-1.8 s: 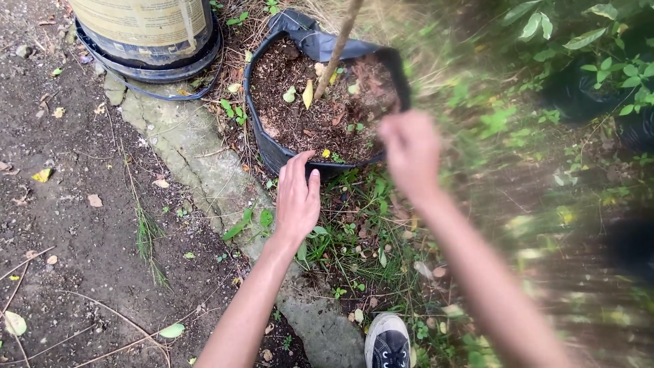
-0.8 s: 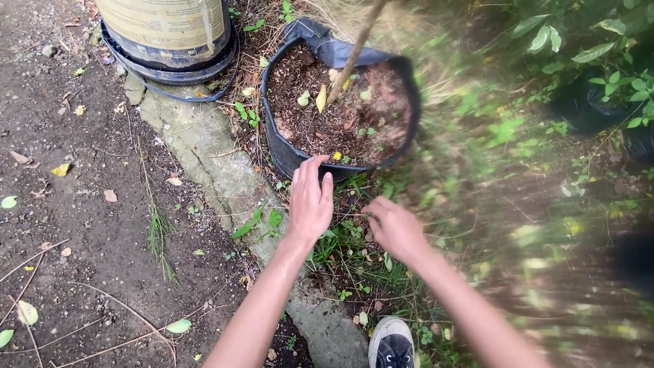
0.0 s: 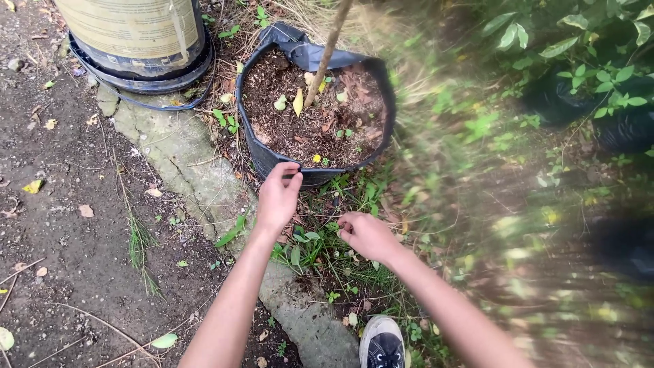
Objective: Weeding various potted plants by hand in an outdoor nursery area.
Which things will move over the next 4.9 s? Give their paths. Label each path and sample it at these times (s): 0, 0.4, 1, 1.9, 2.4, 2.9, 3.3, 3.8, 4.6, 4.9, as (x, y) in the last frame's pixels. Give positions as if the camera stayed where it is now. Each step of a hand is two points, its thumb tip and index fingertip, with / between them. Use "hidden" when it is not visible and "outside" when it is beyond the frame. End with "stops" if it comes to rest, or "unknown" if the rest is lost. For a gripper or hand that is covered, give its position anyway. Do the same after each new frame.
left hand: (303, 177)/(301, 169) (276, 169)/(270, 153) (287, 178)/(285, 171) unknown
right hand: (342, 234)/(339, 229) (339, 224)/(335, 213) (332, 188)/(320, 189) unknown

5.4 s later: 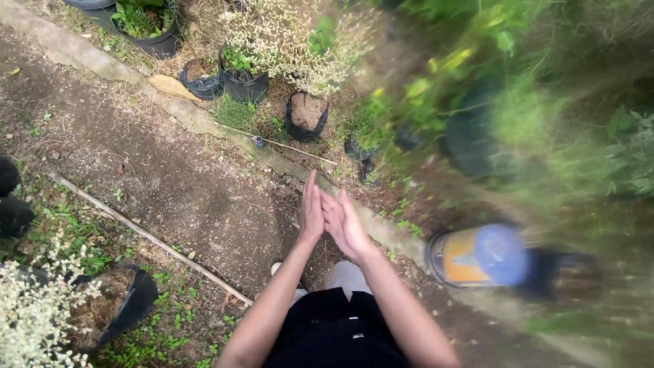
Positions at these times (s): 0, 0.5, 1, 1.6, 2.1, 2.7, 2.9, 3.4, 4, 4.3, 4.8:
left hand: (315, 183)/(315, 168) (341, 161)/(352, 167) (331, 136)/(335, 140) (346, 104)/(355, 103) (342, 135)/(344, 136) (327, 153)/(328, 153) (323, 154)/(326, 153) (327, 149)/(327, 147) (330, 154)/(331, 151) stops
right hand: (347, 186)/(321, 184) (339, 175)/(330, 174) (331, 143)/(329, 139) (335, 117)/(354, 110) (344, 140)/(350, 134) (350, 140)/(350, 130) (350, 140)/(346, 135) (329, 142)/(326, 141) (347, 137)/(346, 130) (352, 136)/(348, 140) (336, 143)/(338, 138)

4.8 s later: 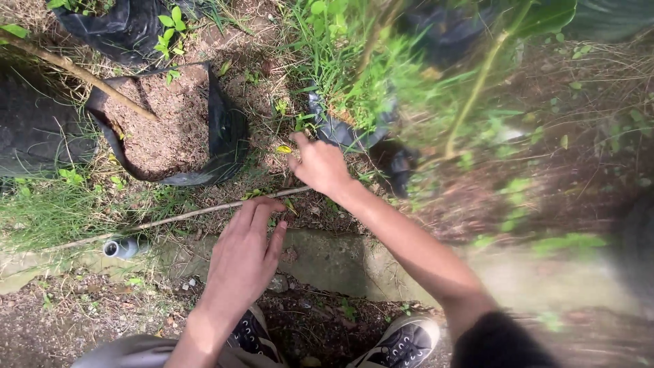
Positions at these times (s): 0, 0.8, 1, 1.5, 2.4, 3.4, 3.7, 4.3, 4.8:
left hand: (282, 223)/(284, 213) (304, 223)/(302, 211) (305, 230)/(305, 212) (304, 233)/(303, 212) (308, 246)/(305, 231) (307, 240)/(300, 232) (306, 235)/(300, 229) (307, 239)/(298, 232) (306, 243)/(299, 237)
right hand: (293, 158)/(292, 140) (406, 86)/(400, 92) (401, 94)/(393, 112) (373, 119)/(376, 117) (346, 115)/(345, 127) (311, 114)/(305, 118) (290, 178)/(290, 185) (309, 109)/(303, 123) (292, 180)/(287, 168)

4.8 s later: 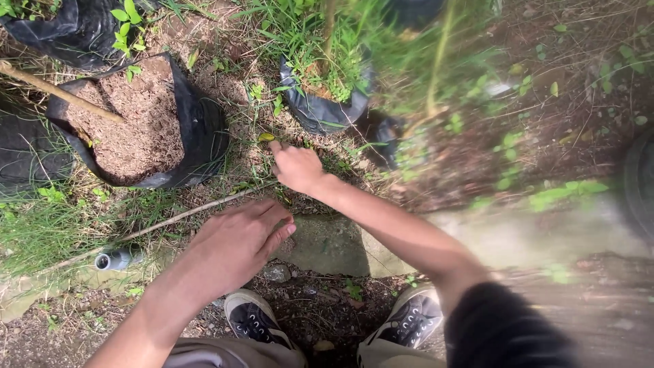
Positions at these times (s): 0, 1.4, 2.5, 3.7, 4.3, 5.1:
left hand: (294, 227)/(289, 223) (287, 200)/(283, 190) (286, 202)/(281, 194) (287, 208)/(287, 194) (291, 204)/(283, 192) (286, 218)/(280, 206)
right hand: (279, 167)/(272, 156) (309, 122)/(308, 122) (293, 119)/(287, 115) (285, 65)/(275, 64) (305, 103)/(287, 95) (304, 87)/(296, 80)

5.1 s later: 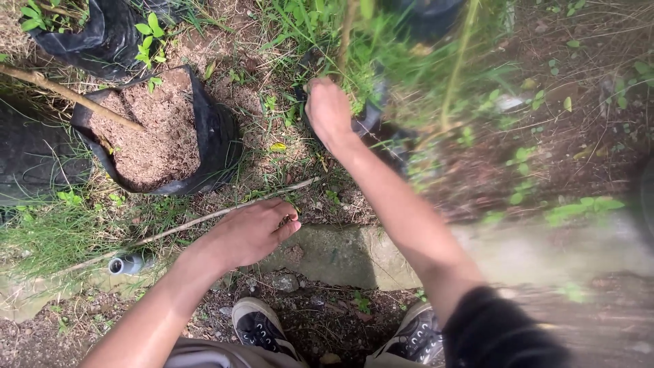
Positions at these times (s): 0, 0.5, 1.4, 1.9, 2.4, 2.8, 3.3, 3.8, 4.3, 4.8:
small-leaved weed clump: (358, 96) (358, 96) (358, 96) (358, 96) (358, 96) (356, 81) (353, 94) (354, 104) (342, 104) (361, 113)
right hand: (318, 95)/(310, 88) (298, 150)/(296, 149) (294, 144)/(294, 143) (305, 84)/(303, 83) (333, 113)/(337, 103) (343, 101)/(346, 98) (319, 139)/(330, 140) (328, 126)/(330, 131) (330, 122)/(335, 110) (366, 118)/(360, 119)

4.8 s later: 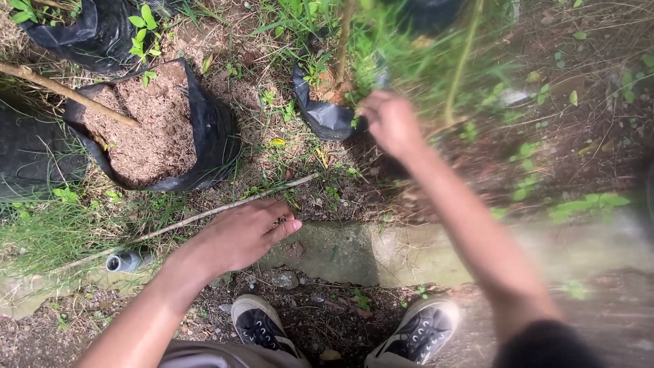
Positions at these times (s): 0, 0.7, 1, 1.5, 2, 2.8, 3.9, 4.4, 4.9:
small-leaved weed clump: (359, 110) (334, 178) stops
green weed sprig: (363, 74) (359, 90) (332, 169) hidden hidden hidden hidden hidden hidden
long grass tuft: hidden (379, 50) (379, 50) (379, 50) (379, 50) (373, 51) (361, 54) (368, 46) (367, 66)
left hand: (297, 229)/(288, 223) (309, 199)/(303, 170) (308, 203)/(304, 176) (309, 205)/(304, 176) (311, 202)/(307, 176) (312, 209)/(306, 185) (302, 208)/(299, 183) (306, 210)/(297, 184) (306, 214)/(303, 186)
right hand: (364, 115)/(358, 116) (355, 119)/(358, 125) (342, 166)/(340, 172) (357, 75)/(357, 78) (337, 110)/(342, 121) (357, 67)/(350, 63) (383, 65)/(370, 49) (404, 12)/(401, 12) (347, 112)/(344, 104)

